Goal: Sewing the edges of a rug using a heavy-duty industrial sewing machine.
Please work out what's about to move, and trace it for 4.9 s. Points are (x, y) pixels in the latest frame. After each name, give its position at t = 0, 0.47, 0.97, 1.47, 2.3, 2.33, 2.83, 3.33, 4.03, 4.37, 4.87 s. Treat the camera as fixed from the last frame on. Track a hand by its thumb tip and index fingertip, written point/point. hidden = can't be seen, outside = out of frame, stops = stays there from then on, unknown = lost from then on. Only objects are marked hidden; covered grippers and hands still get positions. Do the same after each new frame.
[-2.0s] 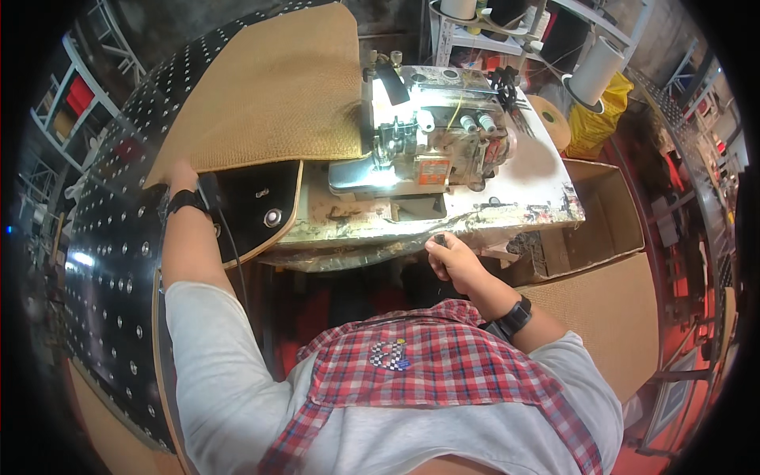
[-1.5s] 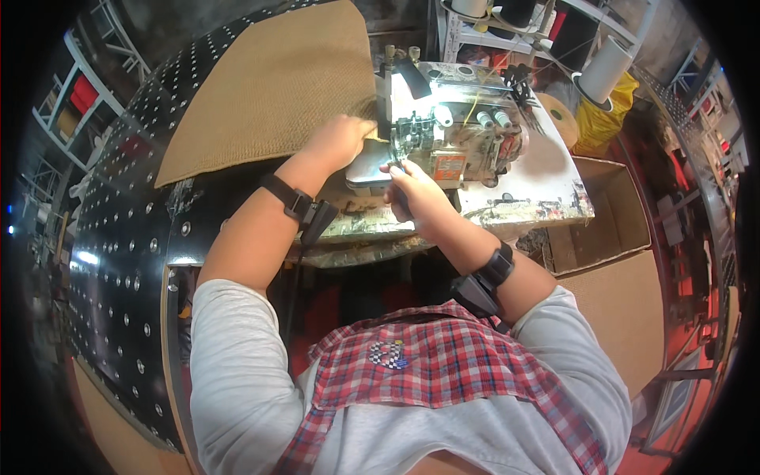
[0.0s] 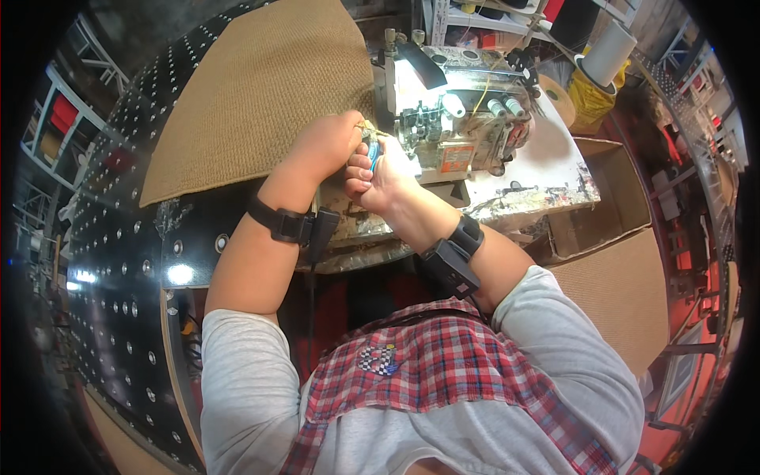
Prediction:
tan woven rug with white backing: (267, 101) (256, 103) (228, 101) (148, 209) (173, 394) (172, 394) (171, 290) (214, 223) (229, 392) (601, 431) (650, 359)
small blue and black lighter: (373, 152) (367, 147) (402, 169) (420, 174) (361, 152) (362, 152) (365, 106) (333, 93) (293, 81) (432, 200) (562, 344)
left hand: (359, 130)/(357, 127) (356, 131)/(354, 132) (334, 134)/(334, 131) (260, 162)/(274, 150) (276, 259)/(269, 246) (282, 265)/(270, 247) (244, 236)/(250, 231) (253, 349)/(274, 322) (183, 284)/(189, 231) unknown
right hand: (374, 136)/(369, 150) (378, 127)/(364, 153) (391, 175)/(406, 161) (401, 179)/(404, 185) (329, 159)/(339, 152) (330, 158)/(340, 155) (344, 105)/(346, 111) (280, 94)/(304, 89) (308, 87)/(313, 86) outside (698, 344)/(702, 343)

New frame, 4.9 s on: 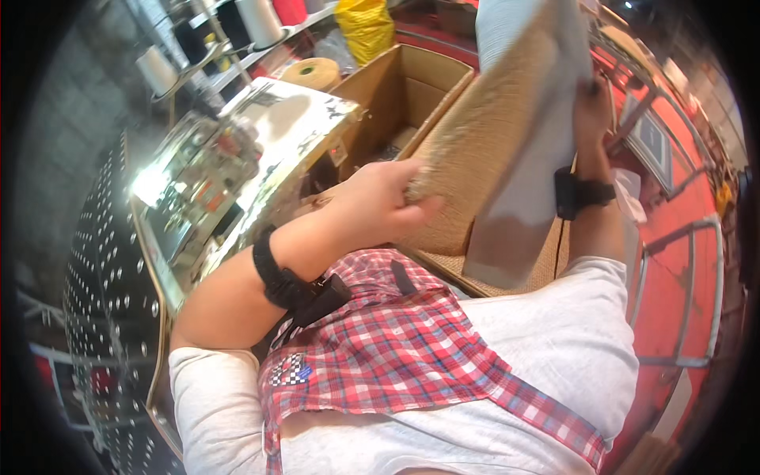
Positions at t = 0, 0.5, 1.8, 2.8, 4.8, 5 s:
tan woven rug with white backing: (517, 148) (490, 198) (475, 178) (483, 160) stops
tan woven rug with white backing: hidden hidden hidden outside (145, 346) (138, 334)
small blue and black lighter: (422, 228) (558, 226) (474, 184) (285, 237) (217, 265) (220, 267)
left hand: (431, 203)/(424, 185) (393, 234)/(387, 221) (145, 459)/(140, 456) (147, 417)/(143, 410) outside/(208, 470) (192, 468)/(195, 457)
right hand: (579, 81)/(586, 76) (555, 226)/(560, 228) (469, 181)/(477, 184) (275, 249)/(286, 247) (207, 272)/(212, 276) (209, 277)/(216, 280)

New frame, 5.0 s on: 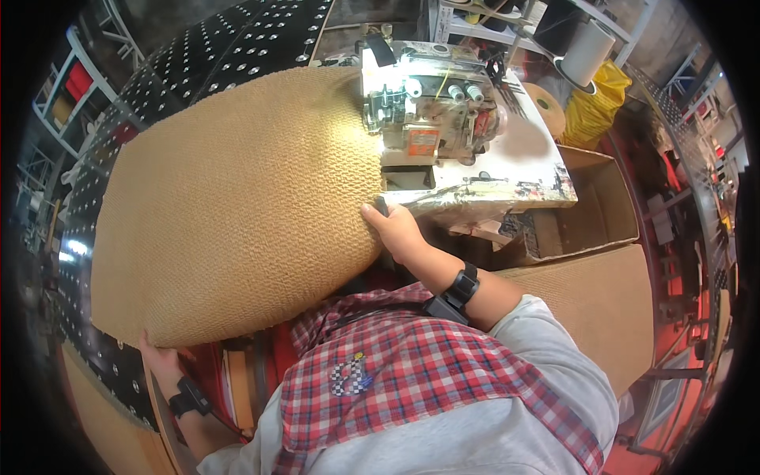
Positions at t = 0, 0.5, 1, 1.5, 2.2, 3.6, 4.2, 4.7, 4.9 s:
tan woven rug with white backing: (243, 204) (245, 197) (245, 169) (241, 129) (229, 117) (239, 189) (240, 199) (239, 188) (245, 181)
small blue and black lighter: (382, 207) (379, 204) (384, 206) (394, 203) (382, 188) (388, 173) (381, 177) (380, 182) (380, 196)
left hand: (142, 328)/(153, 318) (171, 331)/(173, 295) (232, 251)/(221, 231) (236, 178)/(221, 162) (253, 148)/(235, 129) (123, 315)/(135, 293) (155, 363)/(159, 335) (173, 350)/(178, 326) (192, 346)/(194, 316)
right hand: (365, 206)/(362, 211) (363, 207)/(362, 208) (369, 206)/(370, 218) (380, 202)/(383, 217) (366, 187)/(359, 193) (371, 170)/(363, 178) (366, 177)/(355, 182) (362, 191)/(364, 197) (359, 208)/(366, 215)

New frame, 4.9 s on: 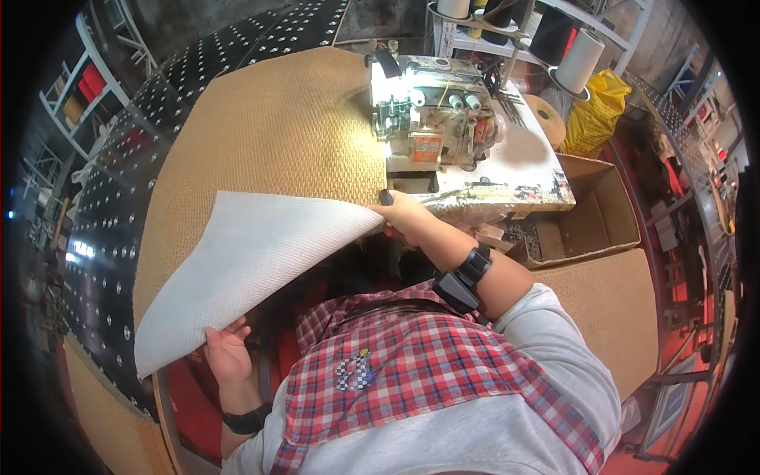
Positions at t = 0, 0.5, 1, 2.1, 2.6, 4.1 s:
tan woven rug with white backing: (261, 178) (276, 176) (280, 184) (284, 118) (277, 93) (266, 163)
small blue and black lighter: (386, 197) (396, 226) (393, 228) (402, 203) (399, 202) (390, 186)
left hand: (201, 332)/(205, 305) (188, 308)/(200, 281) (178, 288)/(196, 265) (265, 181)/(251, 164) (278, 131)/(264, 115) (169, 226)/(178, 220)
right hand: (367, 208)/(373, 215) (372, 242)/(378, 237) (373, 236)/(374, 234) (389, 200)/(390, 218) (387, 202)/(388, 217) (377, 183)/(368, 190)

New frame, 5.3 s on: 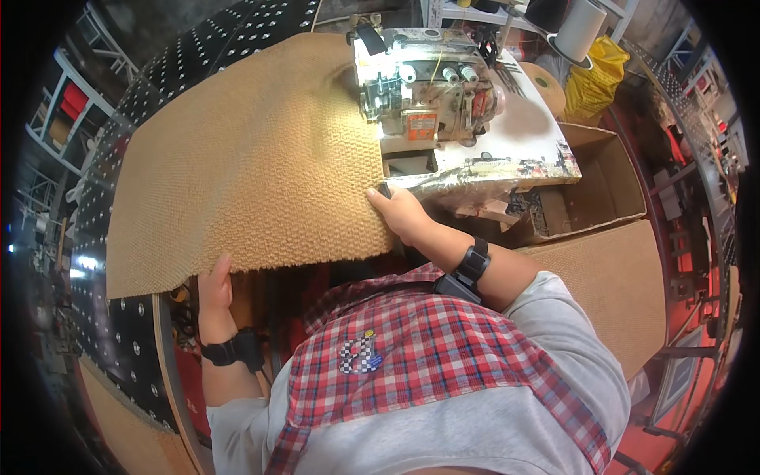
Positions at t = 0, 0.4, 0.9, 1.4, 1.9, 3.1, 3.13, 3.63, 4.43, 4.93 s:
tan woven rug with white backing: (252, 166) (249, 139) (238, 112) (237, 112) (249, 200) (252, 182) (250, 186) (243, 176) (249, 172) (263, 176)
small blue and black lighter: (384, 190) (385, 183) (391, 190) (382, 174) (392, 171) (390, 159) (388, 161) (381, 162) (389, 187) (384, 209)
left hand: (223, 258)/(216, 230) (237, 205)/(228, 191) (246, 147)/(236, 135) (260, 153)/(247, 138) (260, 300)/(251, 276) (176, 334)/(182, 312) (177, 335)/(183, 313) (191, 320)/(192, 298) (171, 336)/(183, 304) (166, 292)/(180, 266)
right hand: (369, 191)/(370, 198) (369, 184)/(373, 197) (377, 190)/(381, 204) (367, 174)/(364, 185) (376, 172)/(370, 178) (377, 158)/(369, 163) (375, 159)/(367, 164) (365, 164)/(360, 169) (373, 203)/(377, 200) (370, 223)/(368, 217)

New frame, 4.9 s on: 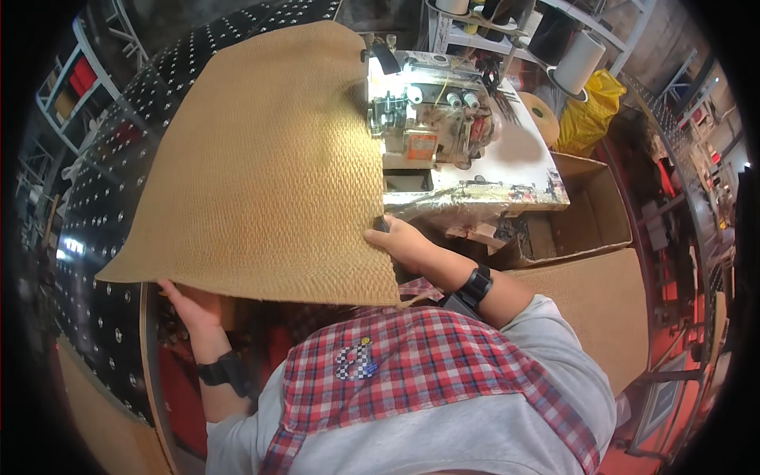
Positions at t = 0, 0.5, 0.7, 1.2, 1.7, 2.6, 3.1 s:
tan woven rug with white backing: (267, 178) (274, 152) (276, 137) (281, 109) (279, 84) (269, 77) (266, 81)
small blue and black lighter: (380, 223) (383, 221) (386, 219) (418, 206) (442, 202) (388, 171) (354, 132)
left hand: (158, 281)/(173, 258) (172, 232)/(183, 219) (179, 204)/(187, 194) (198, 158)/(203, 152) (218, 138)/(216, 128) (350, 127)/(355, 119) (345, 114)/(348, 107)
right hand: (366, 234)/(364, 230) (370, 224)/(368, 233) (373, 220)/(374, 229) (404, 207)/(405, 217) (428, 201)/(430, 208) (381, 153)/(376, 159) (361, 115)/(350, 130)

